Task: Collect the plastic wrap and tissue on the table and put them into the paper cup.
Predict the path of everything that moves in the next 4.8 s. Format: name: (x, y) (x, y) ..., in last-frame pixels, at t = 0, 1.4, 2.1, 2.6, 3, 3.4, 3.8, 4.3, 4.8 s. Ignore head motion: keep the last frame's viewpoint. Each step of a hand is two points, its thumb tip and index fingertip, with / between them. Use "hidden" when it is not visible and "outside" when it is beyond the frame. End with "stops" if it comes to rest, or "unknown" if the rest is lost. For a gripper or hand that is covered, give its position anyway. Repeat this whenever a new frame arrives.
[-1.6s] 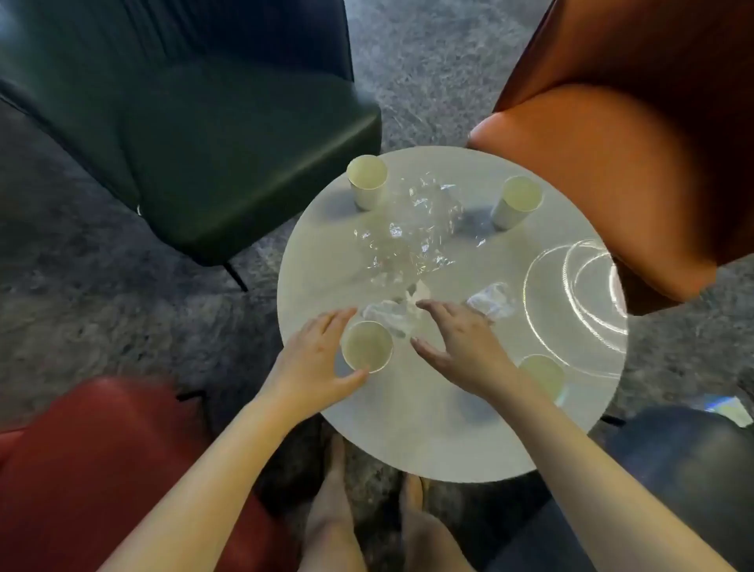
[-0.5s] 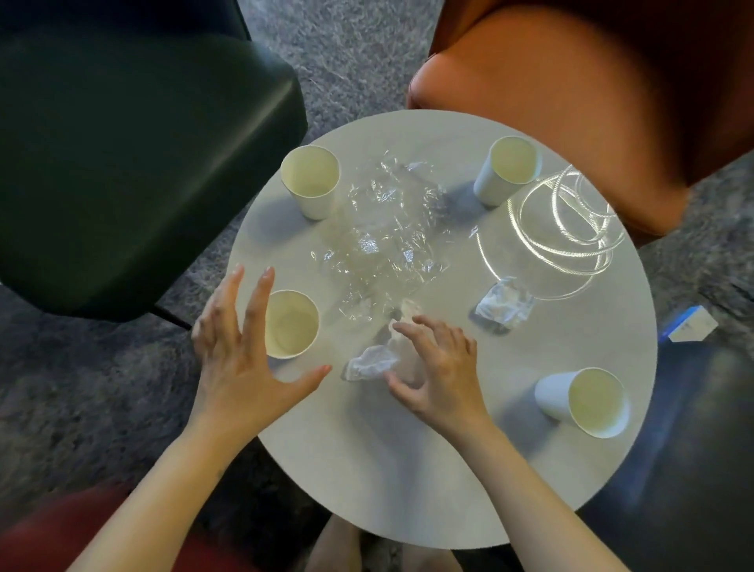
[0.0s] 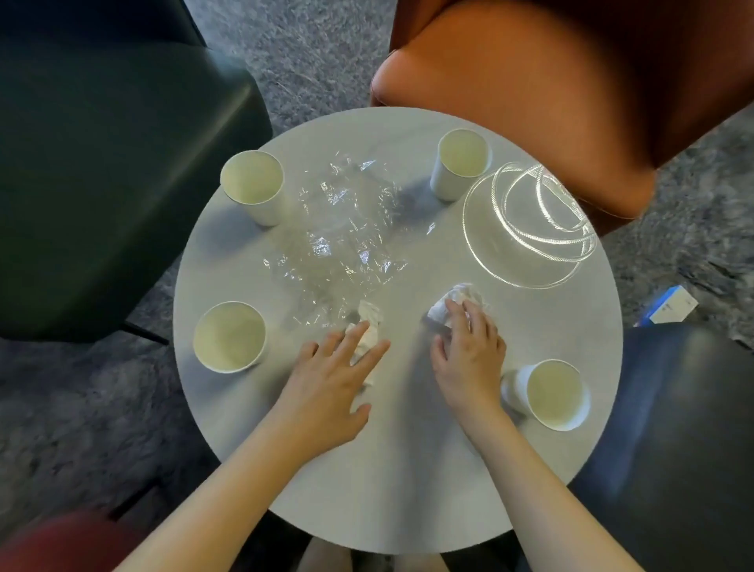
white paper cup: (231, 337) (231, 337) (231, 337) (231, 337) (231, 337) (231, 337) (231, 337) (232, 345) (263, 351)
clear plastic wrap: (338, 238) (338, 238) (338, 238) (352, 231) (361, 286) (359, 302) (357, 305) (259, 328) (281, 339)
crumpled white tissue: (366, 330) (364, 315) (344, 256) (351, 256) (356, 307) (357, 323) (347, 301) (237, 331) (271, 339)
crumpled white tissue: (455, 305) (392, 319) (334, 231) (342, 241) (351, 294) (353, 314) (321, 287) (207, 309) (274, 305)
left hand: (376, 396)/(390, 330) (374, 312)/(384, 287) (342, 288)/(318, 247) (333, 271)/(329, 229) (352, 309)/(356, 270) (349, 349)/(350, 300) (339, 329)/(333, 266) (266, 358)/(209, 304) (294, 371)/(258, 309)
right hand: (439, 335)/(449, 299) (366, 322)/(376, 296) (349, 258)/(380, 221) (367, 268)/(357, 240) (346, 340)/(351, 274) (371, 335)/(359, 315) (372, 319)/(364, 306) (287, 345)/(259, 328) (282, 332)/(269, 330)

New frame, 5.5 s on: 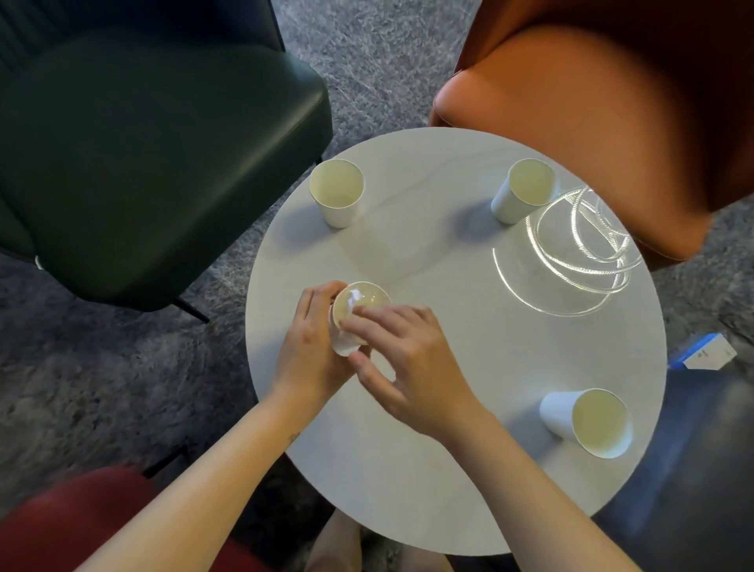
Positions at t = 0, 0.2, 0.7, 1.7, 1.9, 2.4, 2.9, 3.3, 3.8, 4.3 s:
white paper cup: (357, 316) (385, 312) (435, 319) (441, 326) (441, 326) (441, 326) (441, 326) (441, 326) (441, 326) (446, 313)
white paper cup: (588, 421) (588, 421) (588, 421) (512, 282) (459, 229) (472, 193) (472, 193) (472, 193) (470, 265) (529, 340)
white paper cup: (337, 192) (337, 192) (337, 192) (337, 192) (342, 188) (426, 140) (445, 223) (426, 233) (462, 263) (513, 329)
white paper cup: (524, 190) (524, 190) (524, 190) (524, 190) (524, 190) (524, 190) (522, 179) (463, 201) (464, 252) (515, 320)
clear plastic wrap: (362, 303) (392, 303) (438, 310) (444, 317) (444, 317) (444, 317) (444, 317) (444, 317) (444, 317) (446, 302)
crumpled white tissue: (355, 303) (372, 313) (431, 323) (437, 330) (437, 330) (437, 330) (437, 330) (437, 330) (437, 330) (442, 320)
left hand: (370, 344)/(346, 286) (383, 347)/(372, 293) (454, 347)/(423, 296) (374, 231)/(347, 163) (372, 202)/(329, 135) (451, 164)/(445, 89) (454, 246)/(465, 186) (438, 269)/(419, 186) (452, 363)/(437, 283) (468, 341)/(440, 278)
right hand: (350, 345)/(346, 325) (364, 344)/(354, 332) (494, 356)/(483, 335) (483, 286)/(473, 233) (433, 243)/(425, 187) (499, 160)/(518, 140) (499, 197)/(539, 148) (440, 228)/(481, 158) (444, 277)/(473, 218) (503, 352)/(521, 285)

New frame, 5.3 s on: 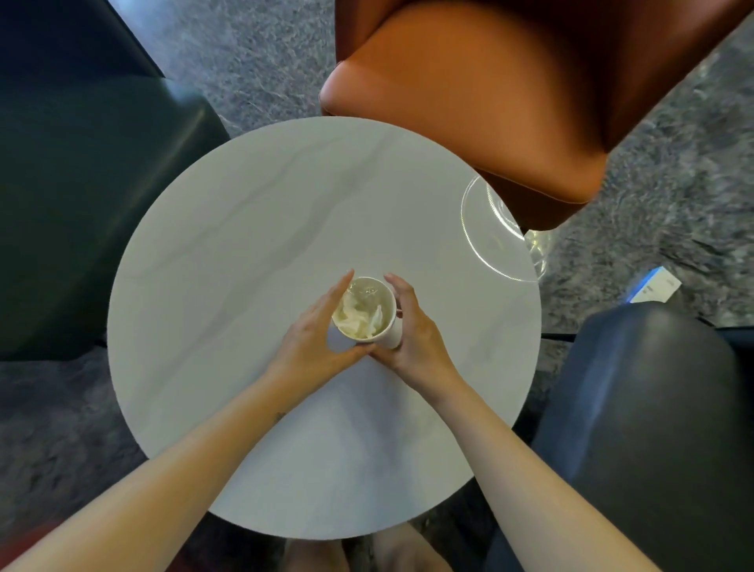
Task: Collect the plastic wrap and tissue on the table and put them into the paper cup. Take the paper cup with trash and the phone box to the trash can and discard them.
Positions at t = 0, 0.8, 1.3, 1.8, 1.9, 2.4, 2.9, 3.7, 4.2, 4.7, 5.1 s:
white paper cup: (364, 310) (629, 120) outside hidden hidden outside outside outside outside hidden hidden
crumpled white tissue: (359, 317) (609, 141) outside hidden outside outside outside outside outside hidden hidden
left hand: (378, 345)/(354, 267) (642, 218)/(642, 54) outside unknown
right hand: (349, 344)/(382, 274) (706, 219)/outside outside unknown

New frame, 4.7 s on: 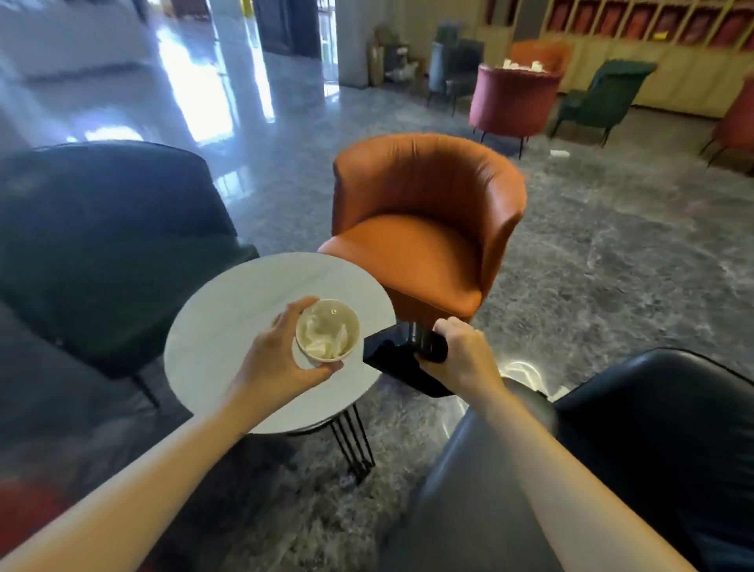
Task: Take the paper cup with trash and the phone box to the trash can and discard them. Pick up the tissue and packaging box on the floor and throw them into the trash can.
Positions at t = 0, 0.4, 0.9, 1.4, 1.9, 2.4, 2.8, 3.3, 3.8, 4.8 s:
white paper cup: (328, 331) outside hidden hidden hidden hidden hidden hidden hidden hidden
crumpled white tissue: (325, 340) outside hidden hidden hidden hidden hidden hidden hidden hidden
black phone box tray: (406, 357) (136, 546) hidden hidden hidden hidden hidden hidden hidden hidden
left hand: (344, 366)/(320, 302) outside unknown
right hand: (421, 356)/(438, 350) (153, 506)/(176, 479) unknown

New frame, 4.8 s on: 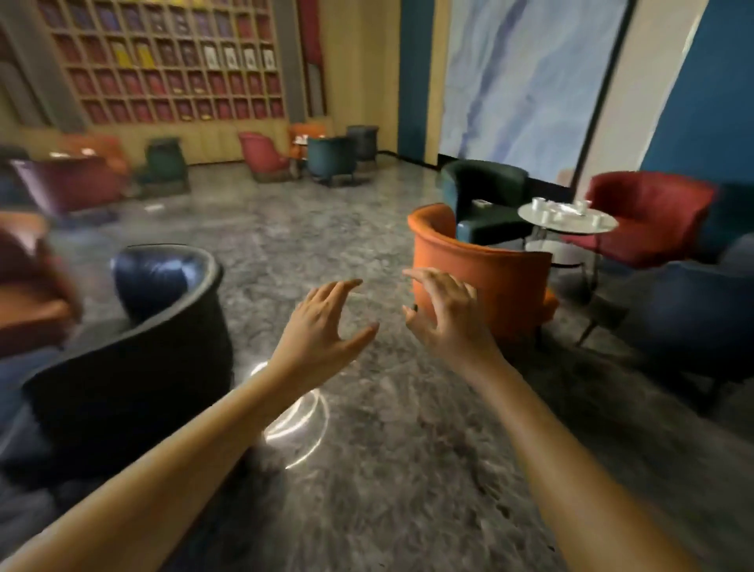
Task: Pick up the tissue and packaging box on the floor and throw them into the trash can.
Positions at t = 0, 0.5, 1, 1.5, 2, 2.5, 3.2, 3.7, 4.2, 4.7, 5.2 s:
left hand: (380, 323)/(361, 279) outside outside outside unknown
right hand: (402, 304)/(404, 271) outside outside outside unknown

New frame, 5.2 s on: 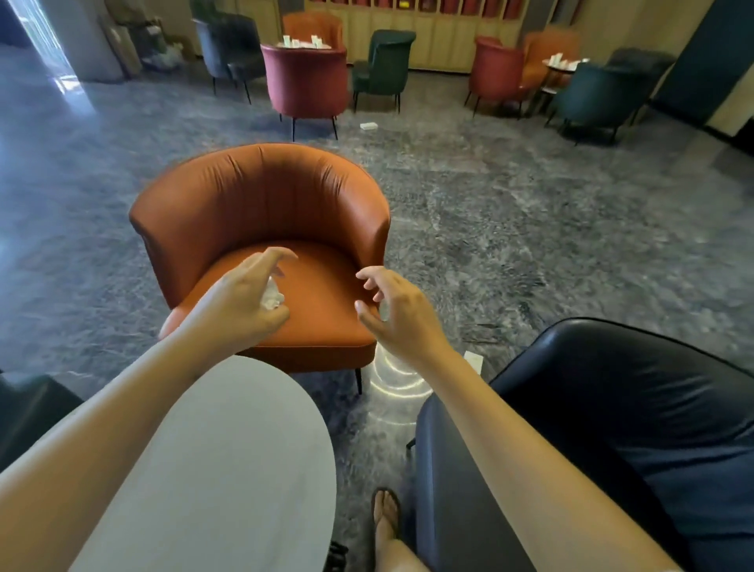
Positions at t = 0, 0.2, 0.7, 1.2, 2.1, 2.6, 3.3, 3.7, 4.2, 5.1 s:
crumpled white tissue: (271, 296) (279, 256) (294, 151) (466, 107) (718, 174) (631, 243) (492, 348) (497, 346) (503, 344) outside
blue and white packaging box: (472, 362) (472, 362) (472, 362) (472, 362) (472, 362) (472, 362) (472, 362) (469, 376) (496, 349) outside
left hand: (286, 305)/(297, 257) (291, 262)/(296, 224) (299, 157)/(302, 133) (470, 112)/(480, 96) (715, 164)/(750, 159) (625, 231)/(643, 239) (491, 345)/(495, 357) (473, 366)/(478, 380) (501, 340)/(505, 349) outside
right hand: (356, 300)/(358, 274) (339, 253)/(339, 236) (369, 148)/(368, 142) (505, 115)/(508, 111) (726, 176)/(748, 182) (609, 238)/(614, 248) (478, 350)/(476, 362) (471, 368)/(460, 381) (494, 343)/(489, 351) outside

